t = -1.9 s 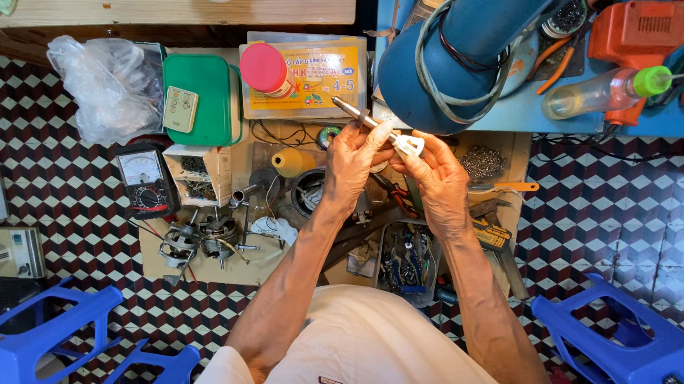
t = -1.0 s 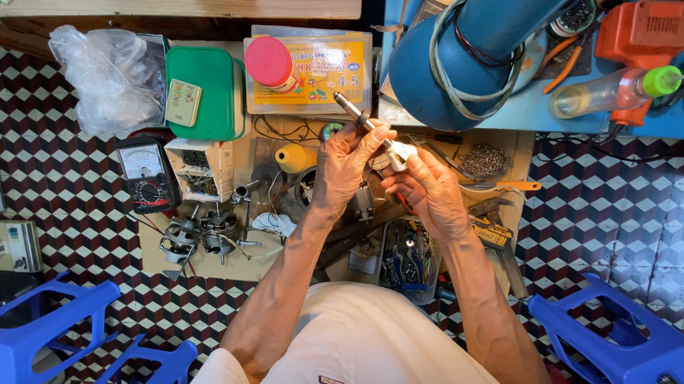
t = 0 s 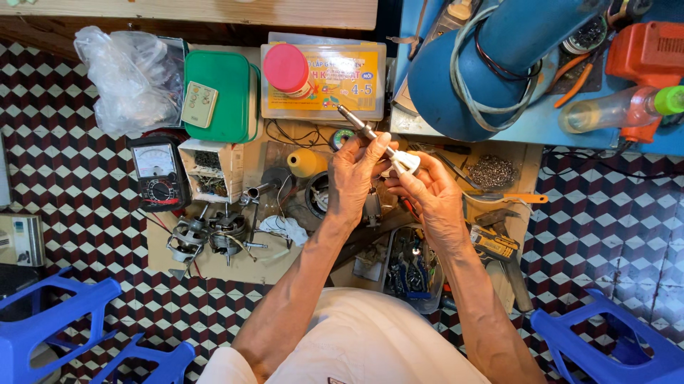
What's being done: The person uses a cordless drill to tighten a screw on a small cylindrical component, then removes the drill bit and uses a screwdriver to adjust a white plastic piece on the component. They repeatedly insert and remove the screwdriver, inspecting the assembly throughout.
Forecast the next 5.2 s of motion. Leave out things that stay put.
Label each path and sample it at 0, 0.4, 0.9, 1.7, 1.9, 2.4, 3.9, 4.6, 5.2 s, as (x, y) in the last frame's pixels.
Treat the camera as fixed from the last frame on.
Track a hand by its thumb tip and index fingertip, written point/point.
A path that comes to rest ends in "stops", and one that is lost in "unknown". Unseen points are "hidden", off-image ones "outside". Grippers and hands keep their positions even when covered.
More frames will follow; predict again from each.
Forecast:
metal shaft: (367, 131) (394, 155) (390, 155) (378, 139) (365, 127) (372, 120) (365, 146) (404, 184) (467, 211)
white plastic cone piece: (405, 162) (390, 152) (388, 154) (394, 150) (401, 151) (406, 152) (389, 179) (425, 210) (478, 251)
small metal ring bushing: (364, 129) hidden hidden (359, 125) (353, 117) (362, 109) hidden (387, 158) (464, 124)
left hand: (380, 139)/(383, 138) (365, 134)/(377, 137) (368, 139)/(380, 145) (368, 128)/(377, 132) (372, 128)/(377, 130) (406, 160)/(404, 128) (403, 179)/(411, 174) (388, 169)/(389, 137) (467, 132)/(466, 109)
right hand: (404, 174)/(404, 152) (403, 169)/(401, 146) (405, 157)/(396, 148) (408, 164)/(410, 144) (412, 162)/(418, 151) (417, 167)/(421, 159) (403, 194)/(405, 190) (438, 223)/(437, 212) (489, 269)/(489, 259)

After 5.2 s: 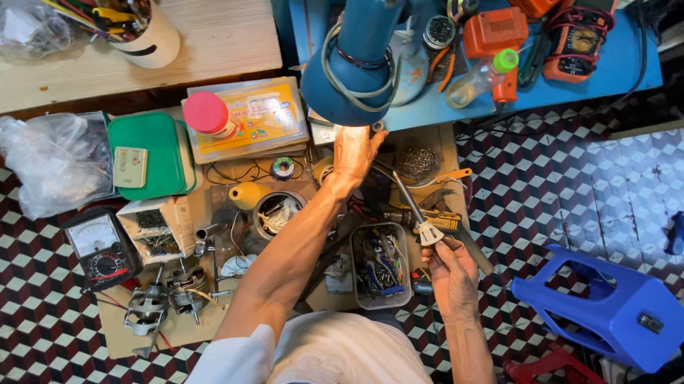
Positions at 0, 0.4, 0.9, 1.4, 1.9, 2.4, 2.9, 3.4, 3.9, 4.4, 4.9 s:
metal shaft: (409, 201) (408, 198) (336, 188) (347, 212) (354, 203) (345, 205) (344, 204) (336, 214) (341, 203) (340, 215) (363, 203)
white plastic cone piece: (429, 233) (429, 233) (360, 217) (328, 188) (325, 175) (314, 176) (318, 177) (305, 179) (315, 176) (308, 192) (353, 216)
left hand: (386, 133)/(377, 115) (375, 147)/(364, 138) (382, 212)/(375, 197) (348, 179)/(339, 173) (331, 183)/(336, 174) (333, 190)/(327, 174) (318, 178)/(320, 162) (284, 163)/(304, 166) (303, 157)/(313, 168) (294, 178)/(306, 185) (341, 198)/(362, 194)
right hand: (442, 245)/(440, 238) (440, 244)/(436, 235) (377, 231)/(372, 219) (367, 241)/(375, 238) (388, 220)/(385, 217) (375, 221)/(371, 215) (374, 227)/(364, 217) (364, 228)/(351, 226) (498, 239)/(486, 191) (388, 200)/(373, 179) (353, 215)/(361, 203)

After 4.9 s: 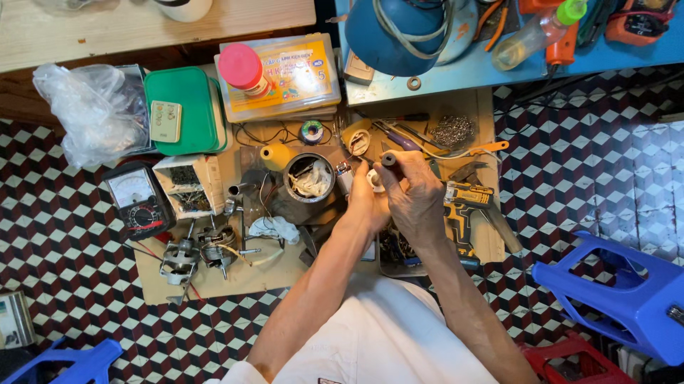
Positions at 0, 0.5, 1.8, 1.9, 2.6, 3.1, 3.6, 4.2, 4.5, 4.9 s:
metal shaft: (387, 162) (411, 167) (371, 152) (368, 153) (377, 126) (375, 128) (387, 132) (366, 138) (376, 149) (381, 158)
white plastic cone piece: (375, 180) (372, 175) (358, 125) (358, 127) (381, 138) (379, 139) (391, 144) (377, 145) (376, 148) (378, 151)
left hand: (363, 161)/(385, 158) (366, 184)/(370, 166) (353, 118)/(365, 112) (352, 113)/(368, 114) (360, 116)/(367, 101) (360, 113)/(367, 102) (384, 128)/(385, 114) (374, 126)/(369, 121) (368, 120)/(374, 117) (369, 119)/(377, 116)
right hand: (378, 168)/(387, 156) (437, 156)/(445, 143) (376, 170)/(382, 163) (371, 167)/(376, 163) (392, 150)/(377, 165) (392, 150)/(374, 163) (388, 162)/(384, 156) (390, 164)/(389, 160) (386, 177)/(386, 178) (388, 188)/(386, 203)

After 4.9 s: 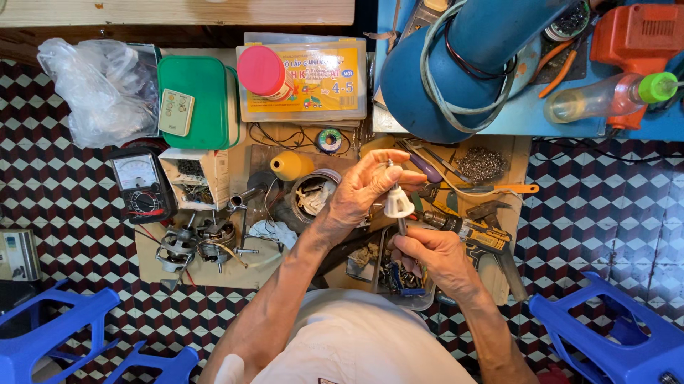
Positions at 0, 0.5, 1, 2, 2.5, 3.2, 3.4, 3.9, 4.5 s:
metal shaft: (400, 211) (403, 209) (403, 211) (404, 213) (422, 206) (397, 188) (399, 189) (400, 193) (405, 189)
white plastic cone piece: (398, 203) (400, 195) (400, 198) (403, 197) (415, 186) (370, 157) (370, 158) (369, 160) (373, 156)
left hand: (395, 173)/(404, 166) (394, 174)/(393, 169) (397, 171)/(395, 164) (402, 168)/(410, 167) (402, 159)/(413, 159) (348, 135)/(364, 131) (350, 134)/(363, 131) (350, 136)/(361, 137) (355, 134)/(365, 135)
right hand: (401, 240)/(396, 254) (401, 232)/(396, 241) (402, 234)/(393, 238) (404, 236)/(394, 239) (436, 226)/(438, 222) (441, 238)/(442, 233) (441, 237)/(443, 235) (443, 240)/(445, 241) (451, 234)/(449, 235)

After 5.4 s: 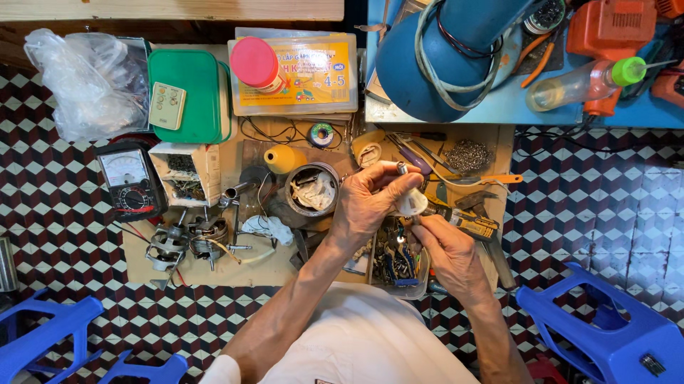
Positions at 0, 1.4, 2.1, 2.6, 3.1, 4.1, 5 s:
metal shaft: (408, 192) (409, 197) (411, 207) (407, 213) (415, 212) (418, 186) (419, 186)
white plastic cone piece: (411, 202) (410, 202) (409, 199) (406, 200) (414, 197) (416, 211) (395, 192)
left hand: (412, 180)/(415, 172) (421, 180)/(407, 181) (411, 174)/(417, 170) (415, 172)/(426, 172) (412, 173)/(422, 173) (431, 195)/(423, 179) (430, 197)/(418, 179)
right hand: (417, 231)/(409, 223) (412, 232)/(404, 222) (412, 232)/(403, 224) (412, 238)/(399, 238) (417, 236)/(406, 239) (406, 222)/(403, 213) (394, 229)/(390, 224)

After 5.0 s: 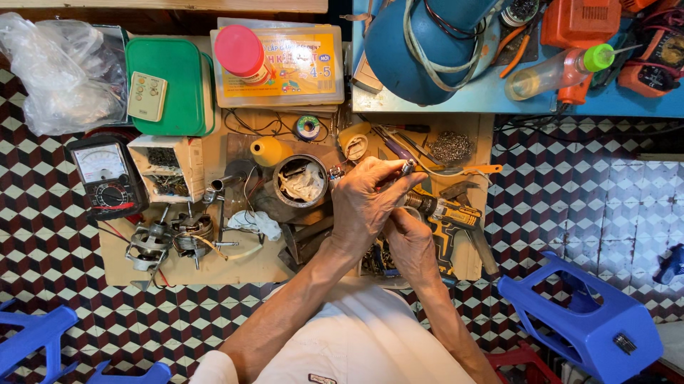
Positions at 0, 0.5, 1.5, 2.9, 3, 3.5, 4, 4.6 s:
metal shaft: (406, 171) (384, 185) (368, 178) (363, 129) (363, 130) (366, 138) (365, 142) (361, 148)
white plastic cone piece: (384, 178) (373, 169) (351, 152) (321, 111) (317, 111) (308, 109) (300, 109) (306, 118)
left hand: (418, 178)/(406, 162) (361, 139)/(368, 146) (329, 124)/(348, 124) (291, 98)/(311, 100) (285, 97)/(304, 101) (268, 87)/(288, 88) (259, 88)/(277, 84) (272, 98)/(292, 100)
right hand: (383, 217)/(379, 211) (394, 204)/(397, 200) (385, 184)/(369, 201) (390, 139)/(396, 139) (400, 139)/(403, 143) (423, 160)/(420, 154) (433, 172)/(424, 159) (420, 179)/(412, 165)

